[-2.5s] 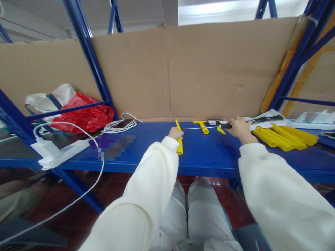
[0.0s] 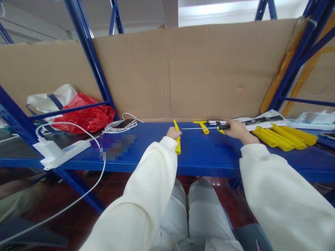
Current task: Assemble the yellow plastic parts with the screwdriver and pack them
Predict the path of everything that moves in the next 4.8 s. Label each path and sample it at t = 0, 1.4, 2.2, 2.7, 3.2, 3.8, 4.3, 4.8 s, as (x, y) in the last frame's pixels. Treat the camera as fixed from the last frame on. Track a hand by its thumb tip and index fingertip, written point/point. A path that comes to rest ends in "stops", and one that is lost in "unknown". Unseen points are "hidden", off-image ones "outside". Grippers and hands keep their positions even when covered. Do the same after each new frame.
yellow plastic T-shaped scraper handle: (178, 137) (178, 137) (178, 137) (178, 138) (179, 137) (181, 137) (197, 136) (198, 135)
black and yellow screwdriver: (216, 128) (217, 127) (216, 128) (216, 128) (217, 128) (210, 132) (200, 136) (204, 136)
left hand: (180, 135)/(181, 134) (181, 135)/(182, 133) (181, 135)/(182, 133) (181, 135)/(182, 133) (181, 134)/(183, 133) (184, 134)/(187, 132) (200, 138)/(204, 133) (200, 137)/(204, 134)
right hand: (224, 130)/(223, 126) (225, 128)/(225, 124) (224, 130)/(224, 126) (224, 131)/(224, 127) (225, 129)/(225, 126) (219, 133)/(217, 131) (206, 139)/(205, 138) (205, 130)/(204, 132)

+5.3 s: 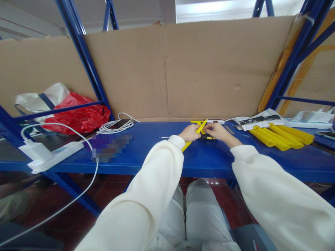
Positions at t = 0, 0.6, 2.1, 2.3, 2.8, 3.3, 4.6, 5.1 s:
yellow plastic T-shaped scraper handle: (195, 135) (195, 135) (191, 136) (202, 133) (212, 131) (221, 129) (179, 139) (179, 139)
left hand: (198, 137)/(204, 133) (198, 136)/(204, 134) (197, 131)/(195, 131) (207, 128)/(206, 126) unknown

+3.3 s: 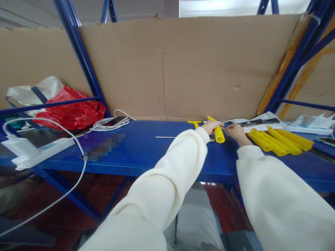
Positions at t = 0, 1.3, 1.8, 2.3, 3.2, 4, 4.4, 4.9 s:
yellow plastic T-shaped scraper handle: (218, 130) (175, 139) (174, 139) (174, 138) stops
black and yellow screwdriver: (168, 137) (168, 137) (196, 138) (208, 128) (215, 123) stops
left hand: (225, 121)/(223, 122) (178, 133)/(173, 127) (177, 133)/(172, 126) unknown
right hand: (226, 129)/(223, 129) (217, 132)/(215, 128) (201, 137)/(203, 137) (217, 128)/(215, 123) (226, 123)/(224, 121) (224, 125)/(223, 121) (221, 126)/(224, 123) (221, 129)/(222, 124)

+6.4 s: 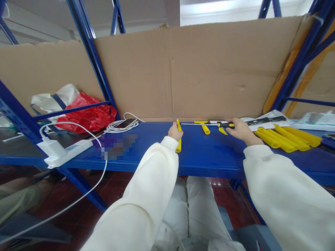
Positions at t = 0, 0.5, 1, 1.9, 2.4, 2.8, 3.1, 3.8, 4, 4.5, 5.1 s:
right hand: (226, 128)/(225, 123) (225, 128)/(225, 124) (226, 129)/(226, 124) (226, 130)/(227, 125) (224, 132)/(226, 127) (224, 130)/(226, 128) (224, 131)/(226, 127) (224, 131)/(225, 131) stops

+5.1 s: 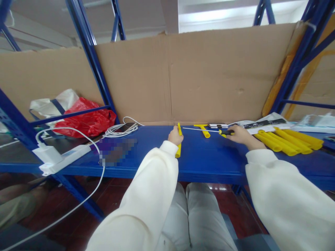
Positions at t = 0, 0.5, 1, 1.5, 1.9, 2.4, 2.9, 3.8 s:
black and yellow screwdriver: (219, 132) (219, 136) (207, 141) stops
left hand: (181, 136)/(180, 129) (181, 136)/(180, 129) (185, 136)/(185, 128) (186, 136)/(187, 129) (188, 138)/(190, 131) (188, 138)/(190, 130) (189, 139)/(189, 130) (190, 135)/(191, 127)
right hand: (225, 135)/(225, 134) (228, 138)/(226, 137) (205, 139)/(201, 137) (187, 127)/(188, 129) (188, 129)/(191, 130) (191, 130)/(194, 131) (206, 125)/(204, 126) (229, 133)/(230, 133)

